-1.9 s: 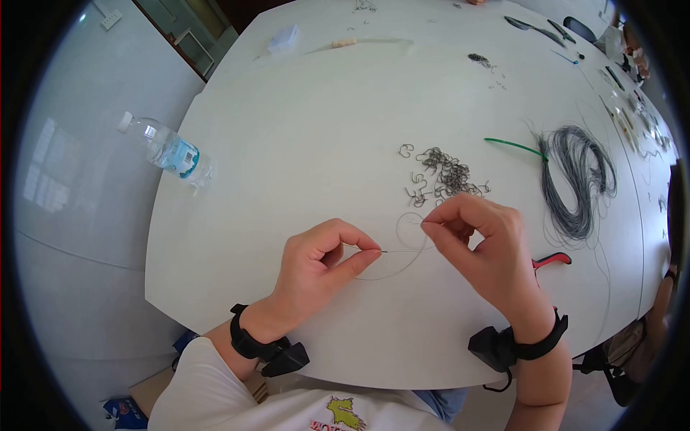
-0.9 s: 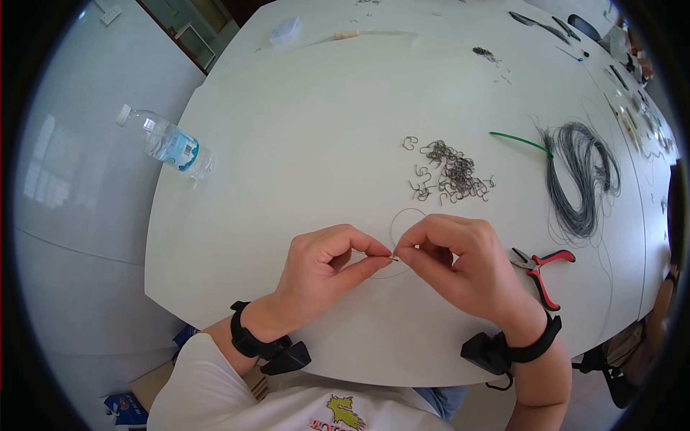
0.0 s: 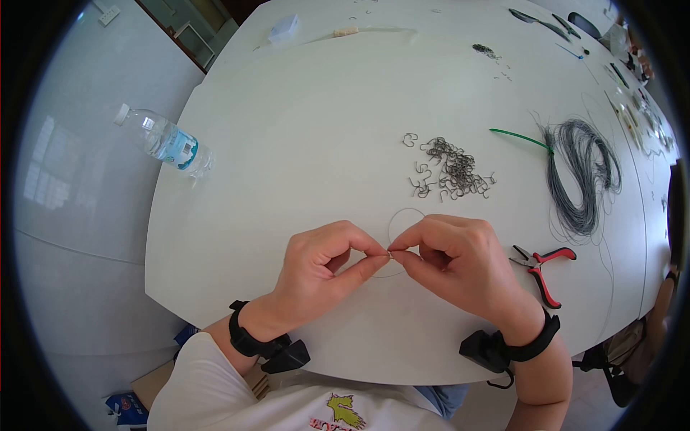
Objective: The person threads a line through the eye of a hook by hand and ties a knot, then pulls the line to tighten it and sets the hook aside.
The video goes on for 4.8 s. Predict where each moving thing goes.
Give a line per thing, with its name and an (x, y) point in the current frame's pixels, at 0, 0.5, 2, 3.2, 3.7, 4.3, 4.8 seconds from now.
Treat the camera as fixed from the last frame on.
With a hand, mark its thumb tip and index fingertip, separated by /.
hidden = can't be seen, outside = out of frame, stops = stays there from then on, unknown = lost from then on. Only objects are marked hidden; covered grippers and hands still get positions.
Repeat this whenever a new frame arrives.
small metal fishing hook: (389, 255) (387, 254) (389, 253) (389, 252) (386, 252) (381, 243) hidden
single strand of thin fishing line: (390, 246) (395, 251) (393, 256) (388, 264) (387, 264) (388, 271) (387, 273)
left hand: (377, 259)/(375, 258) (376, 257)/(374, 255) (376, 255)/(373, 252) (379, 255)/(383, 249) (380, 253)/(376, 252) (371, 245)/(367, 245) unknown
right hand: (405, 258)/(409, 252) (417, 254)/(422, 248) (419, 253)/(416, 247) (413, 263)/(418, 257) (412, 262)/(418, 260) (408, 250)/(418, 237) (406, 252)/(421, 251)

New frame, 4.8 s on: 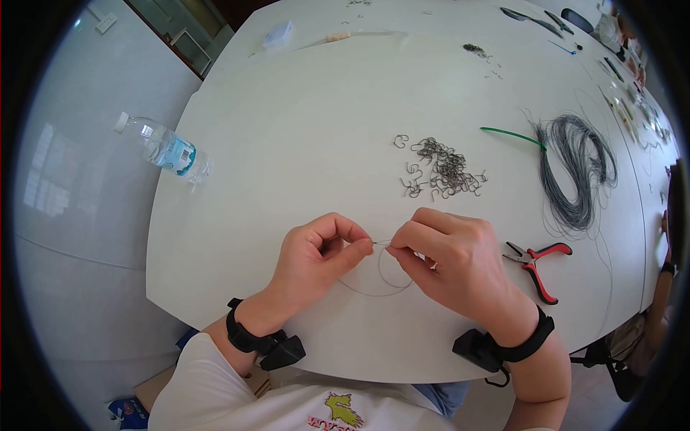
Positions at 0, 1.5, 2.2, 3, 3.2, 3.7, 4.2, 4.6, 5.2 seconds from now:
small metal fishing hook: hidden (415, 186) (438, 185) (446, 188) (446, 186) (476, 171) (474, 180) (473, 169) (448, 179)
single strand of thin fishing line: (381, 272) (421, 242) (439, 245) (450, 249) (453, 247) (466, 238) (474, 240) (477, 233) (451, 237)
right hand: (399, 251)/(413, 249) (449, 218)/(466, 186) (460, 198)/(465, 190) (470, 199)/(482, 202) (470, 197)/(480, 202) (487, 182)/(503, 177) (489, 186)/(503, 190) (483, 178)/(487, 171) (460, 185)/(463, 195)

